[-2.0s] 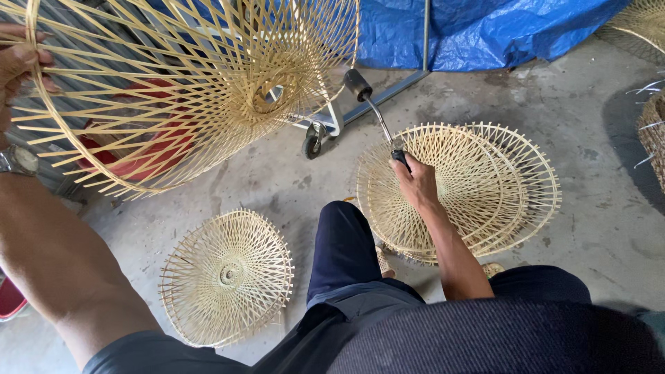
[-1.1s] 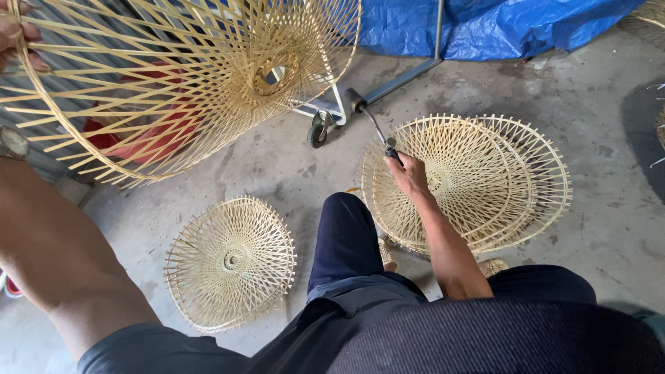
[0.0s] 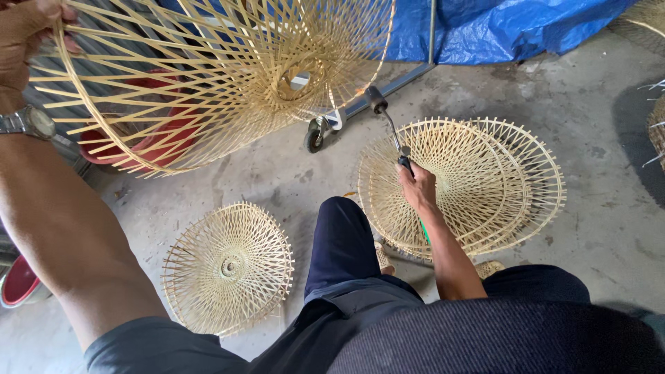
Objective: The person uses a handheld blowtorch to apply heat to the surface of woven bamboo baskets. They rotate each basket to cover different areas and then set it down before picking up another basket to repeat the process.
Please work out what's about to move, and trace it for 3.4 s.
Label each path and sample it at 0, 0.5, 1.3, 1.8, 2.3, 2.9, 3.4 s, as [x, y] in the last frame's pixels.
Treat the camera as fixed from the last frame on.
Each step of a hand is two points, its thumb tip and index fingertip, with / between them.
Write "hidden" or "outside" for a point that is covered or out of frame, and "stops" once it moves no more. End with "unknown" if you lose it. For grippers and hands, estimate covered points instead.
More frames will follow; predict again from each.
handheld blowtorch: [393, 130] [372, 121] [357, 118] [356, 122] [375, 87] [365, 44] [342, 100]
left hand: [48, 15]/[60, 21] [95, 2]/outside [111, 15]/outside [113, 20]/[108, 9] [132, 37]/[132, 22] [146, 33]/[148, 19] [155, 30]/[156, 17]
right hand: [401, 167]/[399, 169] [395, 172]/[392, 165] [379, 169]/[380, 162] [384, 175]/[382, 164] [396, 145]/[392, 144] [392, 111]/[394, 103] [369, 159]/[368, 148]

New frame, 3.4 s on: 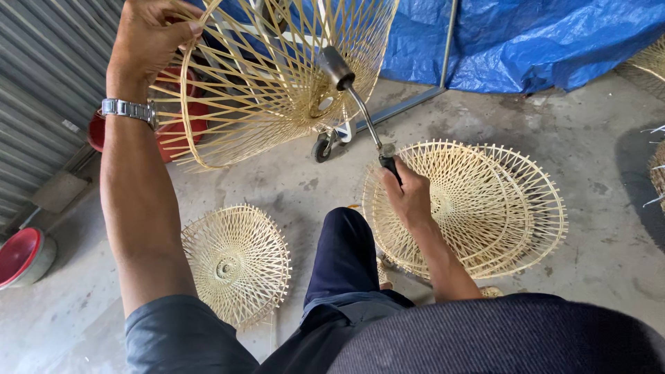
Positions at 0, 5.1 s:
woven bamboo basket: [286, 81] [280, 52]
handheld blowtorch: [364, 112] [341, 149]
left hand: [200, 26]/[203, 14] outside
right hand: [383, 171]/[382, 161] [363, 189]/[366, 186]

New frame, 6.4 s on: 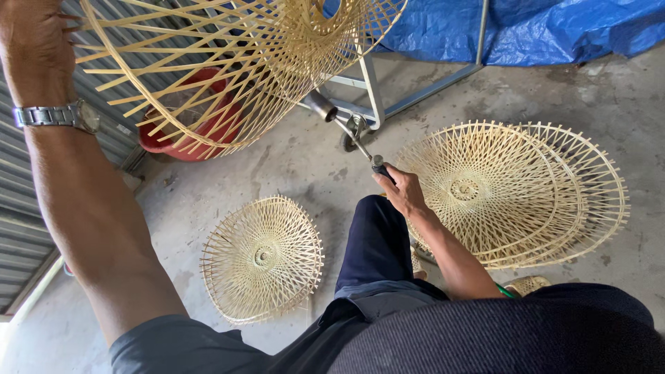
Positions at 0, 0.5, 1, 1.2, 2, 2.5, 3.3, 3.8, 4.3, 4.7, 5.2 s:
woven bamboo basket: [265, 52] [255, 60] [263, 66] [264, 64] [263, 70] [261, 67] [254, 87] [262, 94] [253, 96] [254, 116] [257, 137]
handheld blowtorch: [351, 135] [365, 126] [367, 129] [374, 130] [370, 135] [381, 131] [390, 126] [393, 117] [362, 145] [326, 105] [302, 130]
left hand: outside/[72, 1] [79, 6]/[74, 8] [87, 11]/[82, 12] [88, 10]/[83, 11] [116, 19]/[112, 12] [102, 18]/[103, 1] [102, 42]/[98, 26] [126, 60]/[119, 41] [151, 66]/[151, 50] [182, 79]/[185, 70] [217, 110]/[217, 107]
right hand: [375, 174]/[378, 169] [377, 160]/[384, 161] [383, 166]/[388, 168] [385, 171]/[391, 171] [390, 173]/[393, 171] [403, 169]/[406, 171] [410, 165]/[406, 170] [417, 165]/[412, 164] [394, 179]/[393, 178] [369, 152]/[371, 140] [338, 162]/[346, 153]

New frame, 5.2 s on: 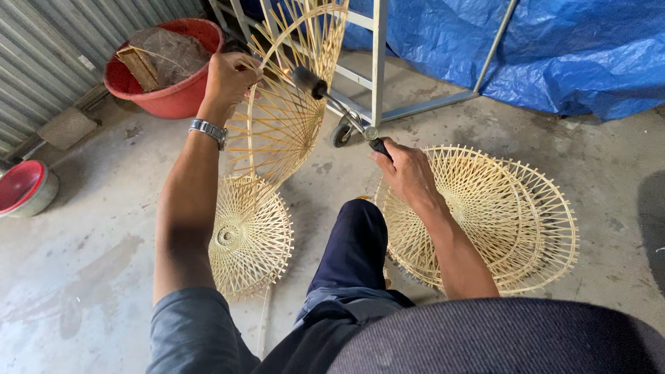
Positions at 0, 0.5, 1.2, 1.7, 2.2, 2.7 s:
woven bamboo basket: [291, 109] [278, 120] [289, 162] [298, 170] [331, 158] [368, 162]
handheld blowtorch: [346, 112] [342, 122] [361, 75] [348, 73] [340, 72] [380, 75]
left hand: [260, 71]/[261, 68] [237, 79]/[234, 73] [267, 73]/[244, 76] [279, 95]/[232, 92] [290, 97]/[253, 52] [359, 86]/[362, 56]
right hand: [373, 152]/[381, 146] [371, 161]/[376, 161] [360, 138]/[382, 142] [363, 132]/[383, 130] [368, 137]/[380, 129] [392, 146]/[409, 143]

